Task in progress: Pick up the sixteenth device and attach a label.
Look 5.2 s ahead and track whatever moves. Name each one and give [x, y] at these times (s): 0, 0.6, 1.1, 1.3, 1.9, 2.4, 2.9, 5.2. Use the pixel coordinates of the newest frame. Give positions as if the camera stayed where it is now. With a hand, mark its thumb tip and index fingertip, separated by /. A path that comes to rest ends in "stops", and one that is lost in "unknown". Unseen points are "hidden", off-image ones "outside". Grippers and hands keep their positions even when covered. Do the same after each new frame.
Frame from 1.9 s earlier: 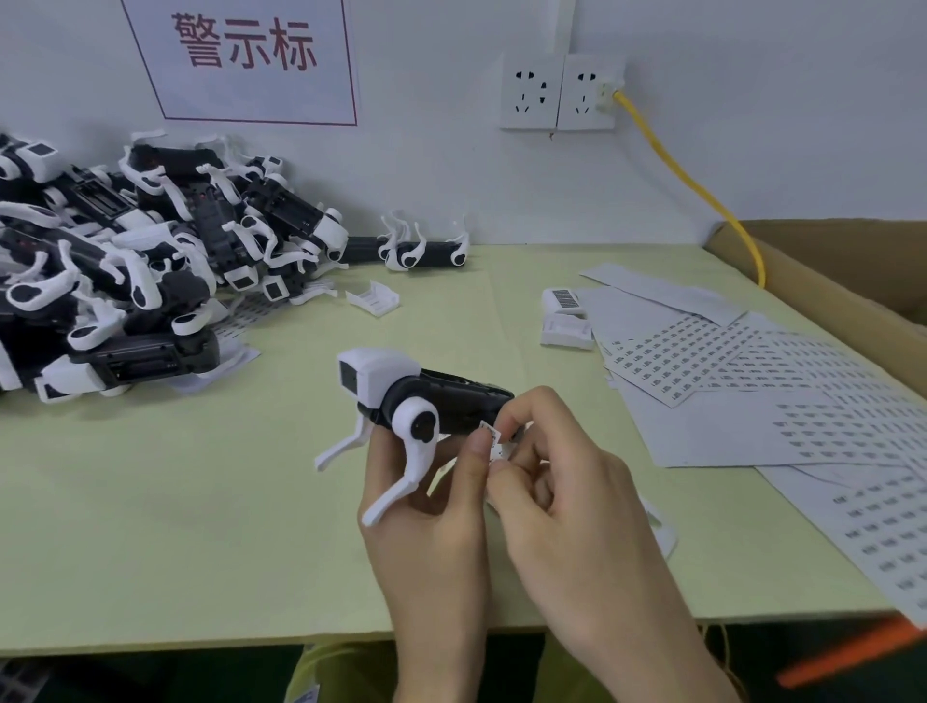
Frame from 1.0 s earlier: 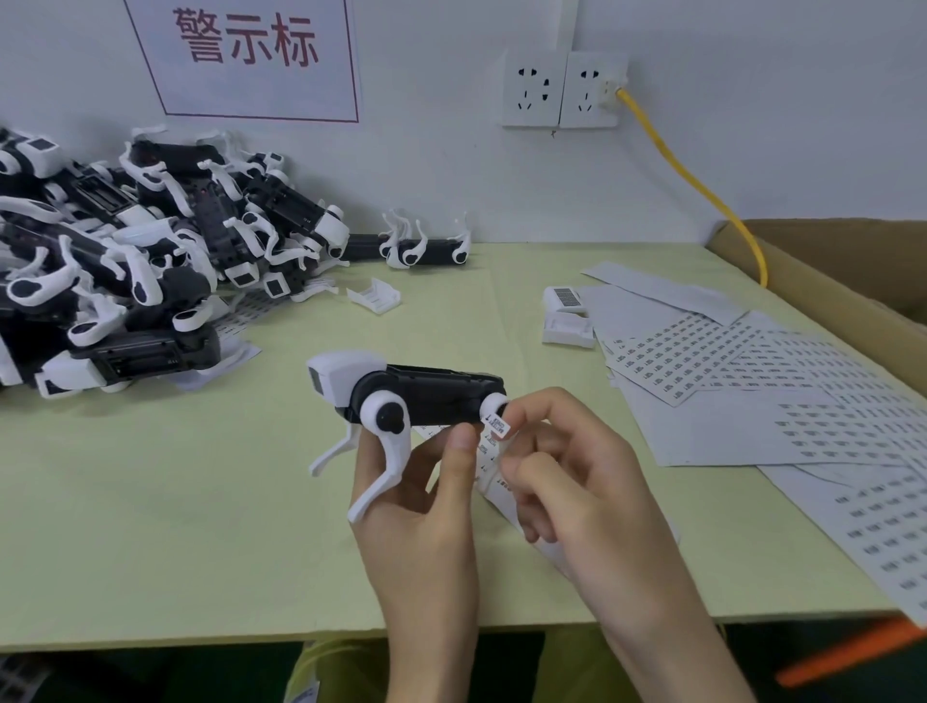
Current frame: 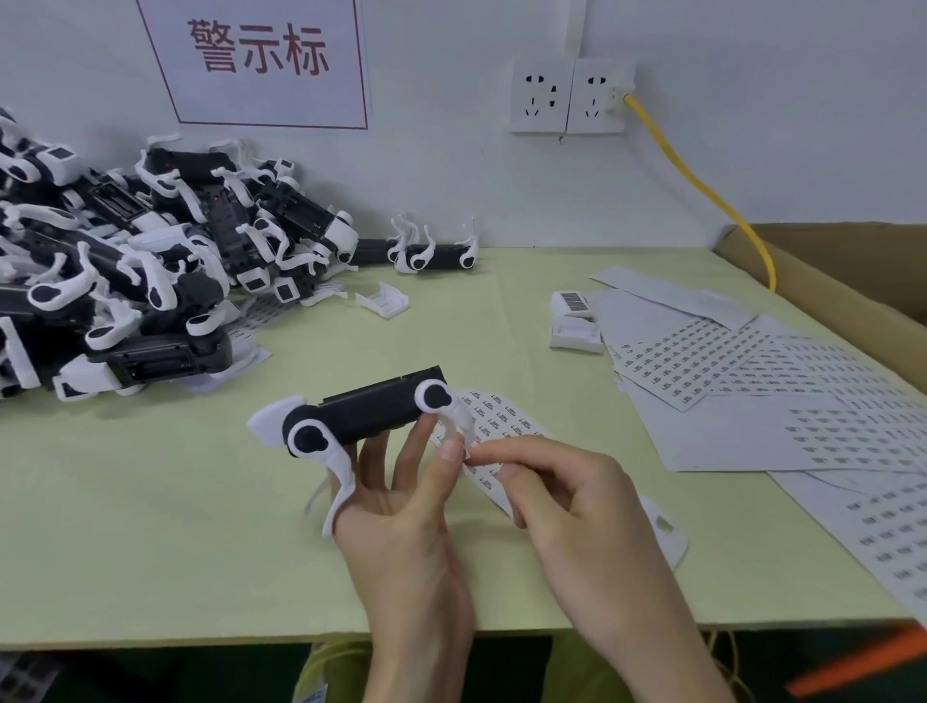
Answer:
black and white robot dog: [366, 412] [412, 402] [440, 402] [440, 403] [416, 398] [413, 401] [403, 405] [391, 418]
small white printed label: [466, 454] hidden hidden hidden [517, 438] [463, 419] [457, 422] [437, 429]
left hand: [457, 444]/[371, 382] [438, 442]/[414, 395] [451, 444]/[445, 390] [449, 443]/[444, 387] [439, 433]/[421, 388] [462, 433]/[413, 380] [449, 435]/[401, 386] [426, 431]/[384, 400]
right hand: [497, 461]/[456, 465] [495, 466]/[483, 448] [509, 486]/[509, 476] [518, 481]/[511, 483] [512, 443]/[548, 380] [484, 442]/[529, 356] [478, 449]/[510, 364] [509, 438]/[509, 382]

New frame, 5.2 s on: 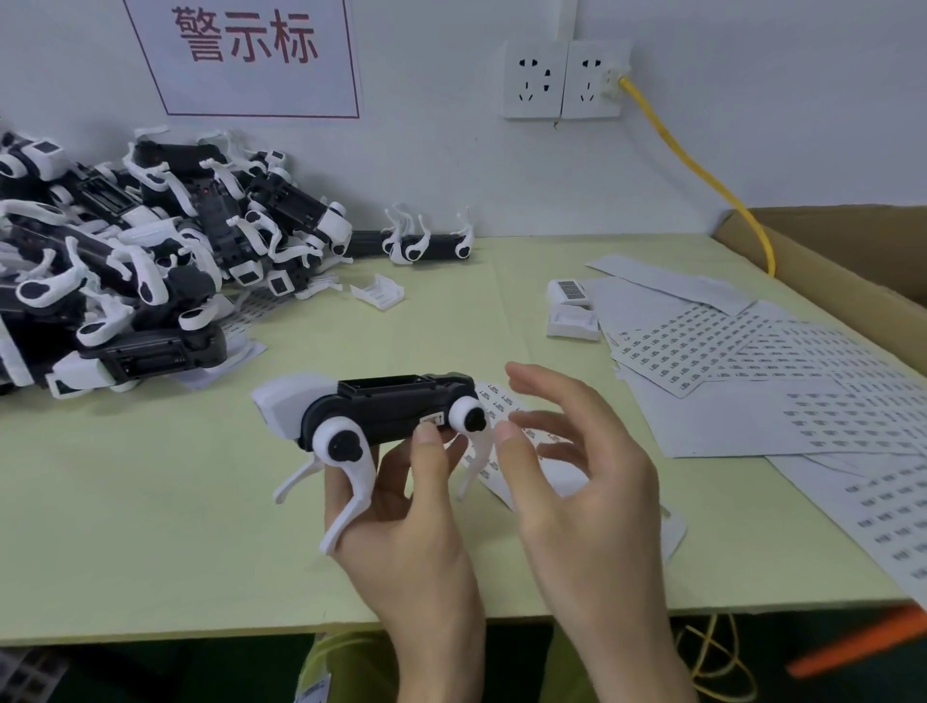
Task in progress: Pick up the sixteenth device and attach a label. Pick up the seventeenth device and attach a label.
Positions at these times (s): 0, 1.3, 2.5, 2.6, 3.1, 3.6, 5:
black and white robot dog: [385, 409] [383, 404] [532, 416] [488, 395] [466, 379] [549, 323] hidden
left hand: [421, 420]/[378, 391] [425, 411]/[409, 391] [561, 464]/[566, 415] [509, 441]/[520, 385] [472, 413]/[486, 378] [505, 425]/[503, 363] [273, 336]/[220, 272]
right hand: [504, 426]/[503, 370] [481, 437]/[480, 408] [561, 407]/[544, 361] [538, 418]/[510, 371] [491, 469]/[510, 369] [604, 319]/[568, 327] [502, 360]/[489, 374]

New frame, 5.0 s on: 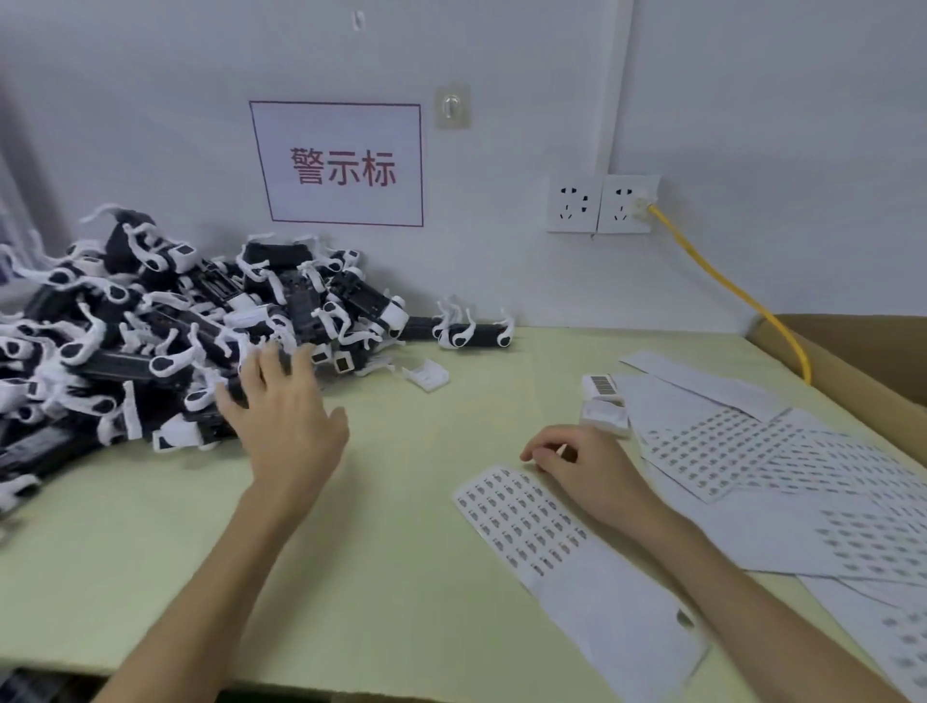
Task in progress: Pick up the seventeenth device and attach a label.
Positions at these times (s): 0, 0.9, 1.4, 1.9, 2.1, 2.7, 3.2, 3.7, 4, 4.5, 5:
black and white robot dog: [220, 422] [465, 348] [557, 373] [555, 410] [533, 384] [523, 382] [572, 421] [551, 398] [574, 426] [536, 399] [459, 364]
left hand: [335, 412]/[302, 356] [468, 323]/[431, 326] [437, 359]/[464, 378] [542, 400]/[572, 418] [534, 397]/[559, 405] [511, 374]/[535, 380] [567, 431]/[575, 430] [539, 386]/[567, 408] [563, 413]/[584, 435] [525, 377]/[553, 391] [444, 357]/[473, 359]
right hand: [534, 450]/[521, 463] [535, 434]/[539, 390] [562, 393]/[591, 360] [578, 403]/[571, 357] [568, 396]/[559, 373] [535, 436]/[544, 377] [562, 397]/[571, 414] [557, 411]/[551, 392] [580, 385]/[574, 400] [563, 401]/[545, 373] [503, 497]/[506, 452]

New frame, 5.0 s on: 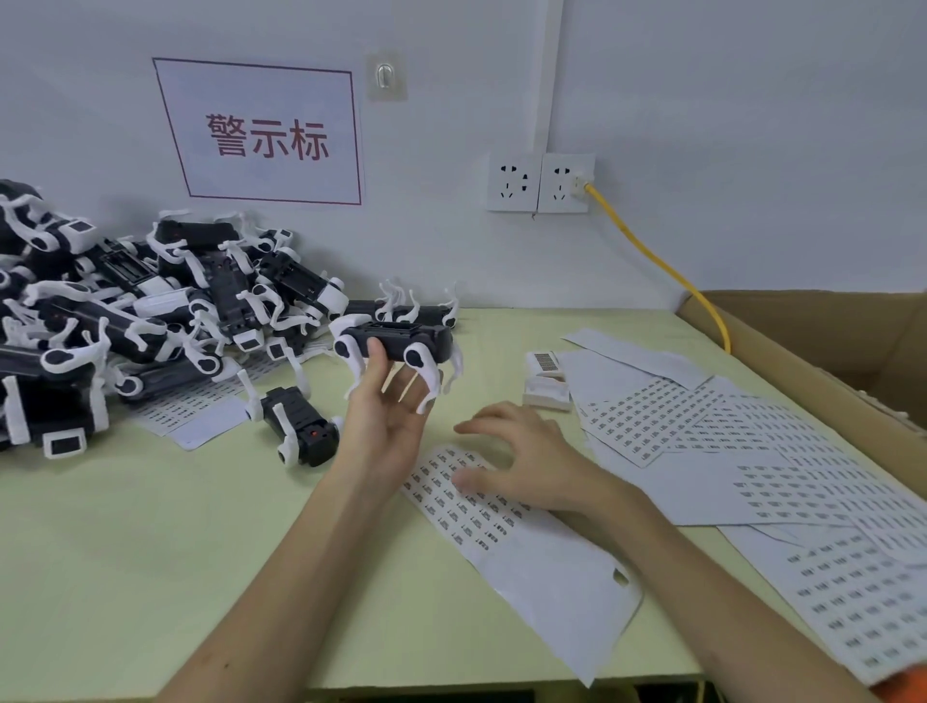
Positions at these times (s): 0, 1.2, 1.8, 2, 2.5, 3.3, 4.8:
black and white robot dog: [395, 342] [422, 364] [420, 359] [426, 356] [434, 355] [366, 348] [426, 351]
half-used white label sheet: [526, 548] [493, 423] [483, 440] [482, 446] [479, 453] [466, 479] [466, 479]
left hand: [383, 337]/[413, 339] [448, 357]/[467, 366] [469, 397]/[438, 382] [475, 399]/[438, 390] [482, 407]/[451, 372] [420, 367]/[396, 363] [467, 371]/[453, 361]
right hand: [449, 476]/[451, 431] [530, 379]/[543, 353] [511, 385]/[518, 360] [489, 406]/[492, 392] [498, 406]/[498, 413] [517, 388]/[520, 402] [490, 409]/[497, 416]

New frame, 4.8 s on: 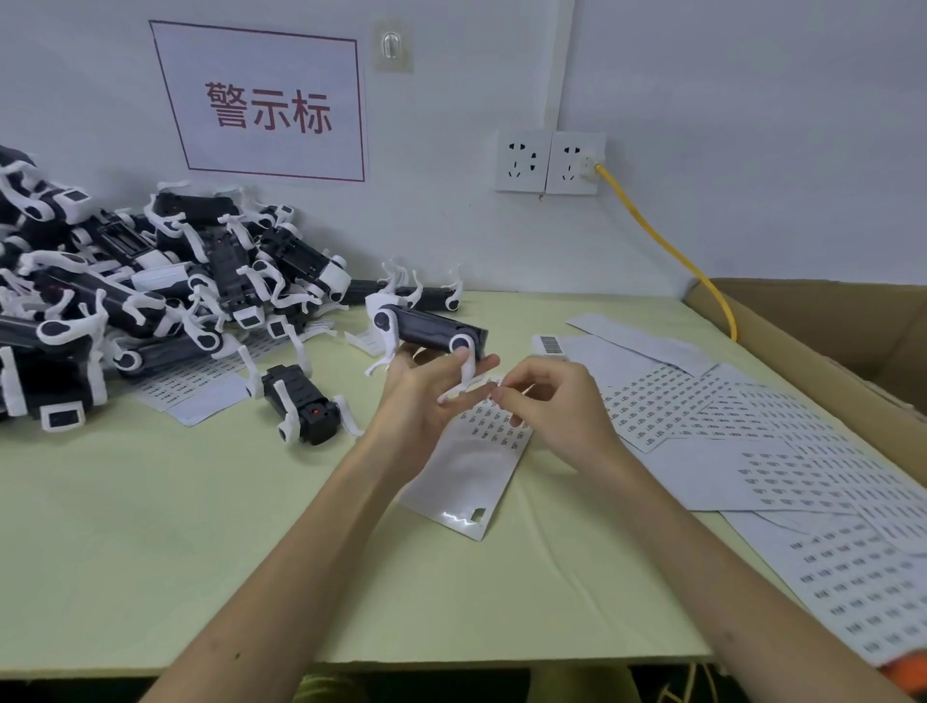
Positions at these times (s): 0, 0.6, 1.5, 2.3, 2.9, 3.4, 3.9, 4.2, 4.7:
black and white robot dog: [430, 330] [412, 326] [428, 322] [424, 325] [398, 330] [437, 323] [438, 319] [441, 317] [448, 321]
small white printed label: [494, 388] [460, 339] [452, 340] [447, 344] [422, 342] [435, 339] [449, 336] [458, 335] [466, 330]
left hand: [472, 351]/[457, 342] [426, 337]/[413, 329] [451, 353]/[441, 345] [445, 349]/[429, 348] [414, 340]/[402, 353] [454, 340]/[458, 339] [447, 334]/[454, 331] [437, 325]/[449, 331] [436, 344]/[452, 332]
right hand: [494, 391]/[501, 398] [494, 377]/[460, 343] [470, 400]/[450, 344] [462, 408]/[446, 347] [468, 396]/[464, 347] [484, 371]/[489, 321] [474, 374]/[483, 327] [479, 367]/[487, 322] [481, 365]/[484, 330]

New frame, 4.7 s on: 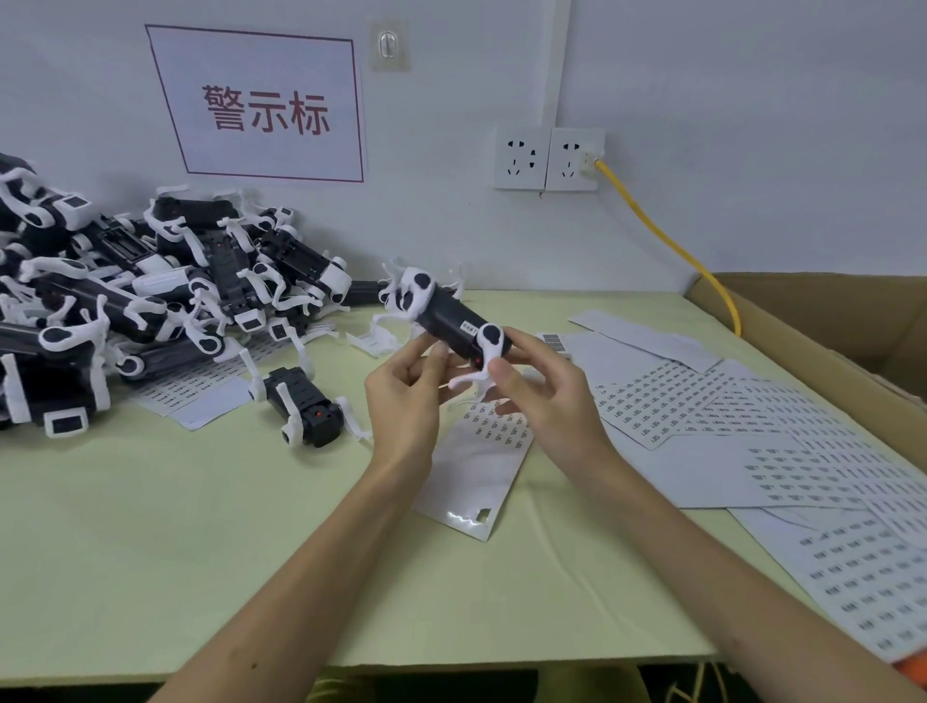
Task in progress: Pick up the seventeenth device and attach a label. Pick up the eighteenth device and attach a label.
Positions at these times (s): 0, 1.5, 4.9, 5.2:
black and white robot dog: [450, 320] [727, 308] hidden hidden
left hand: [438, 343]/[454, 332] [444, 363]/[464, 366] [475, 410]/[473, 420] [431, 390]/[456, 387]
right hand: [484, 364]/[487, 329] [752, 314]/[715, 329] [439, 329]/[427, 297] [459, 411]/[456, 383]

